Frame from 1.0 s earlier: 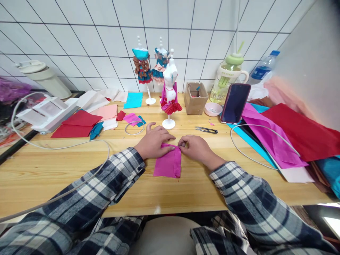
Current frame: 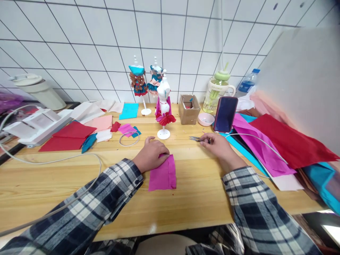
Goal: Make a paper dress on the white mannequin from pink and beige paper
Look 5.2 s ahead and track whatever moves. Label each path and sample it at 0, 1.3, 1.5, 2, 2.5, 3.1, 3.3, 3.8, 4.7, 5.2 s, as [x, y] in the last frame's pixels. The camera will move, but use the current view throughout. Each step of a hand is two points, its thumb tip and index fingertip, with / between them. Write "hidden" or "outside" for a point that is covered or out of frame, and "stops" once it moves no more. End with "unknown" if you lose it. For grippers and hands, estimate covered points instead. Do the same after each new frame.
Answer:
magenta paper square: [164, 174] [164, 177] [164, 177] [168, 178] [164, 176] [166, 176] [166, 176] [166, 177] [167, 166] [167, 151]
left hand: [167, 156]/[168, 158] [168, 157]/[169, 158] [169, 157]/[169, 158] [171, 158]/[171, 159] [169, 156]/[170, 157] [168, 157]/[170, 158] [168, 158]/[169, 160] [167, 162]/[171, 165] [170, 154]/[169, 154] [168, 164]/[168, 154]
right hand: [200, 143]/[198, 141] [179, 151]/[178, 151] [173, 157]/[172, 157] [174, 158]/[172, 158] [177, 153]/[174, 151] [176, 158]/[174, 158] [176, 159]/[174, 159] [179, 160]/[176, 160] [177, 153]/[176, 152] [176, 158]/[175, 159]

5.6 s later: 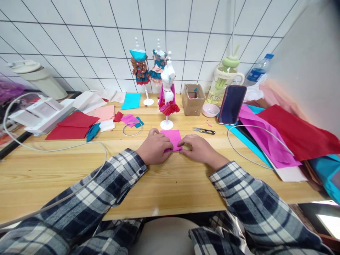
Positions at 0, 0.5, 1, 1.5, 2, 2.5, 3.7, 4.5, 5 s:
magenta paper square: [172, 140] [173, 139] [173, 139] [175, 139] [176, 139] [175, 138] [173, 160] stops
left hand: [172, 150]/[172, 151] [171, 151]/[169, 150] [170, 148]/[170, 146] [169, 146]/[173, 142] [173, 147]/[173, 149] [175, 146]/[174, 144] [173, 147]/[172, 148] [171, 148]/[171, 149] [177, 148]/[174, 151]
right hand: [181, 151]/[178, 147] [181, 149]/[178, 148] [182, 148]/[180, 147] [183, 147]/[182, 148] [183, 146]/[181, 140] [183, 144]/[181, 144] [180, 147]/[177, 142] [184, 149]/[181, 150] [184, 149]/[183, 151]

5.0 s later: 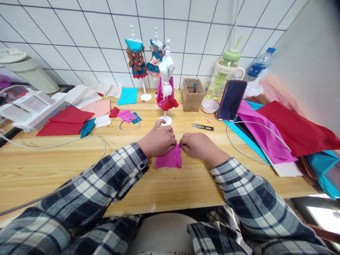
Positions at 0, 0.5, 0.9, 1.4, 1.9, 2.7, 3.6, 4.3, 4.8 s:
right hand: [182, 146]/[181, 147] [183, 145]/[181, 146] [186, 139]/[183, 137] [193, 136]/[191, 136] [188, 133]/[187, 134] [184, 139]/[183, 140] [180, 143]/[179, 143] [184, 137]/[182, 137] [181, 144]/[179, 143]

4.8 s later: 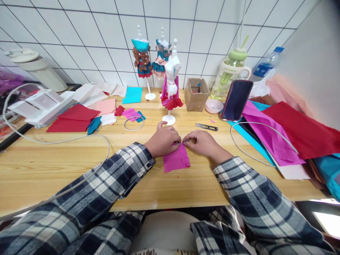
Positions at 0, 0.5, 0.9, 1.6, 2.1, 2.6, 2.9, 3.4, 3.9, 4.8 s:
magenta paper square: [177, 159] [177, 159] [176, 154] [174, 152] [172, 154] [173, 156] [171, 156] [172, 154] [172, 152] [176, 126]
left hand: [180, 143]/[179, 145] [180, 143]/[181, 142] [177, 140]/[176, 143] [179, 143]/[182, 141] [179, 141]/[178, 144] [178, 145]/[176, 147] [177, 145]/[177, 147] [177, 143]/[175, 143] [178, 145]/[177, 143] [157, 122]/[160, 110]
right hand: [184, 143]/[183, 142] [186, 143]/[185, 144] [189, 143]/[188, 144] [186, 143]/[186, 143] [185, 143]/[185, 145] [189, 146]/[185, 148] [184, 141]/[182, 141] [182, 144]/[182, 138] [183, 145]/[183, 144] [188, 132]/[186, 130]

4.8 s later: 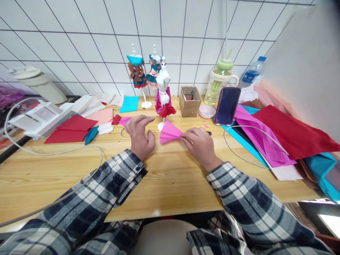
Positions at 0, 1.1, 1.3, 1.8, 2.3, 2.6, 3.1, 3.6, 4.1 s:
magenta paper square: [170, 133] [175, 141] [175, 141] [175, 141] [175, 140] [177, 147] [171, 157] stops
left hand: [151, 131]/[153, 119] [170, 145]/[169, 145] [170, 144]/[169, 145] [173, 149]/[172, 147] [172, 146]/[172, 147] [159, 127]/[162, 128] [174, 151]/[171, 150] [169, 148]/[171, 145] [166, 149]/[168, 152]
right hand: [182, 138]/[180, 137] [180, 147]/[179, 147] [181, 147]/[180, 148] [182, 148]/[181, 147] [180, 148]/[178, 147] [184, 147]/[183, 148] [180, 148]/[177, 148] [180, 149]/[178, 148] [184, 151]/[178, 152]

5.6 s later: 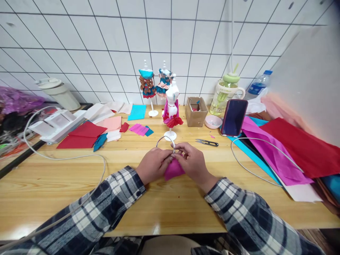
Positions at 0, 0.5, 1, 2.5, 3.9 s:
thin white tape roll: [165, 145] [165, 149] [165, 150] [153, 142] [153, 142]
right hand: [175, 154]/[174, 148] [176, 154]/[174, 150] [176, 155]/[175, 155] [177, 157]/[173, 154] [173, 158]/[171, 158]

